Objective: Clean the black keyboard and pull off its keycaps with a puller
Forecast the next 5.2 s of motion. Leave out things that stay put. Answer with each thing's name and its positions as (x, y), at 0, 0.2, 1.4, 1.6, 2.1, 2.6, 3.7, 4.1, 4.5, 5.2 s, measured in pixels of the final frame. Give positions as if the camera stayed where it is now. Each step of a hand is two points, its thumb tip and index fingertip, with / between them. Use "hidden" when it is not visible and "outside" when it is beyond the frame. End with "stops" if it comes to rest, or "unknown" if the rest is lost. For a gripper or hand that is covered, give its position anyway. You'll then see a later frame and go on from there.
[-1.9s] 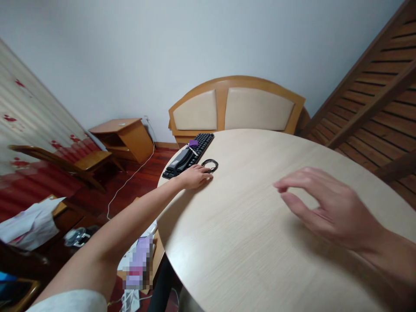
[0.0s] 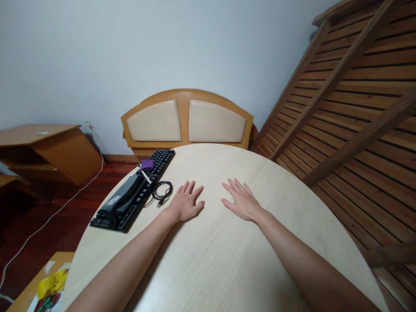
black tool pouch with label: (123, 195) (123, 195) (123, 195) (118, 196) (122, 194) (184, 171) (178, 164) stops
left hand: (203, 201)/(203, 187) (204, 198)/(203, 185) (155, 174)/(149, 168) (148, 176)/(139, 170) (142, 174)/(136, 169) (189, 163)/(182, 152) (164, 166)/(160, 159) (156, 168)/(154, 164) (155, 168)/(156, 165) (147, 170)/(154, 165)

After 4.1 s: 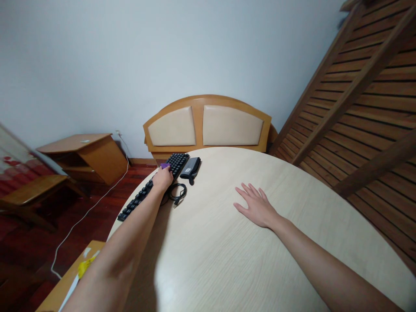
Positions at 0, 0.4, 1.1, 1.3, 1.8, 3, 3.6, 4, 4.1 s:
purple cleaning cloth: (165, 166) (167, 165) (169, 165) (169, 165) (176, 161) (189, 163) (221, 205) stops
small pale-handled brush: hidden hidden hidden hidden hidden (185, 170) (184, 181) stops
left hand: (172, 172)/(171, 168) (171, 172)/(172, 168) (164, 173)/(170, 168) (165, 174)/(171, 168) (172, 171)/(178, 166) (188, 167)/(189, 165) (220, 213)/(223, 207) (172, 187)/(163, 177) (173, 189)/(161, 179)

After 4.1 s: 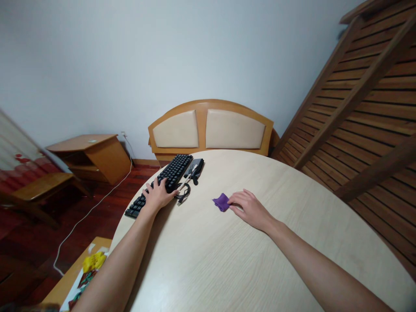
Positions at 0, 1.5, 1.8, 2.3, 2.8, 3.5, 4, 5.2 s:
black keyboard: (162, 185) (179, 247) (202, 252) (227, 259) (253, 224) (254, 207) (254, 207) (265, 203)
purple cleaning cloth: (222, 202) (222, 202) (226, 200) (251, 188) (251, 207) (249, 196) (255, 194) (223, 192)
black tool pouch with label: (195, 168) (195, 168) (195, 168) (195, 168) (195, 168) (196, 166) (178, 168) (177, 169)
left hand: (177, 188)/(166, 179) (192, 236)/(176, 249) (201, 276)/(194, 257) (230, 307)/(226, 253) (247, 249)/(246, 220) (197, 174)/(195, 165) (176, 176)/(176, 167) (223, 202)/(223, 182)
right hand: (231, 206)/(228, 205) (231, 207)/(225, 202) (235, 200)/(232, 200) (257, 187)/(256, 188) (259, 209)/(256, 211) (256, 198)/(254, 200) (262, 196)/(260, 197) (230, 191)/(228, 191)

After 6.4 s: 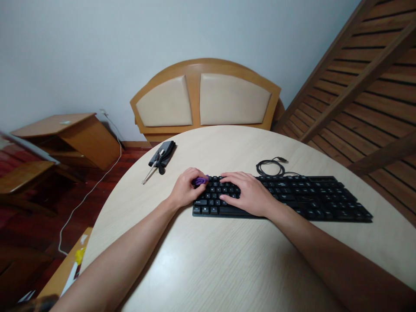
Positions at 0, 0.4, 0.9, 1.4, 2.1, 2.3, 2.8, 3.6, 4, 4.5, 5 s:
purple cleaning cloth: (202, 180) (199, 175) (198, 180) (200, 178) (201, 186) (195, 181) (186, 170) (193, 176) (194, 179) (195, 180) (197, 177)
left hand: (205, 183)/(208, 181) (199, 177)/(204, 175) (199, 181)/(204, 180) (199, 182)/(204, 179) (197, 187)/(204, 184) (193, 178)/(198, 175) (184, 171)/(188, 166) (195, 179)/(200, 174) (193, 182)/(199, 177) (192, 183)/(200, 179) (196, 178)/(203, 177)
right hand: (222, 196)/(220, 184) (222, 196)/(220, 184) (222, 195)/(219, 184) (237, 213)/(228, 186) (238, 205)/(232, 184) stops

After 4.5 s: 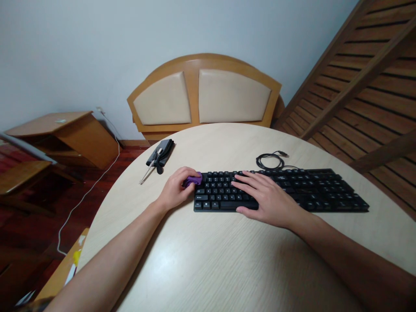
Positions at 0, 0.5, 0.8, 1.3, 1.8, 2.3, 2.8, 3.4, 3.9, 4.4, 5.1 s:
purple cleaning cloth: (194, 179) (196, 176) (196, 175) (195, 183) (197, 178) (196, 190) (203, 189) (206, 199) (204, 204) (209, 207) (196, 202)
left hand: (191, 182)/(200, 178) (195, 177)/(202, 176) (195, 177)/(202, 175) (193, 187)/(200, 186) (193, 182)/(203, 179) (196, 191)/(202, 192) (201, 192)/(209, 190) (203, 199)/(213, 197) (202, 204)/(209, 203) (208, 211)/(212, 209) (194, 202)/(199, 201)

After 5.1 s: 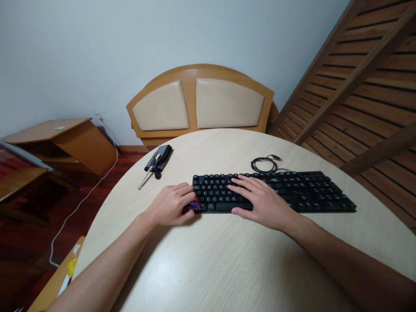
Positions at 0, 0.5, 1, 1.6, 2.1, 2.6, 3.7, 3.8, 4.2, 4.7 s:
purple cleaning cloth: (194, 206) (196, 199) (201, 189) (201, 196) (200, 189) (196, 184) (196, 194) (196, 194) (203, 188) (203, 194)
left hand: (192, 205)/(196, 205) (194, 199)/(201, 197) (198, 193)/(207, 189) (200, 196)/(207, 193) (199, 191)/(208, 187) (193, 186)/(201, 183) (196, 195)/(203, 193) (196, 195)/(204, 193) (197, 191)/(208, 185) (198, 197)/(210, 191)
right hand: (234, 207)/(228, 188) (234, 207)/(229, 188) (234, 207)/(229, 187) (235, 209)/(228, 189) (232, 218)/(224, 197) (233, 219)/(223, 195) (237, 216)/(231, 187) stops

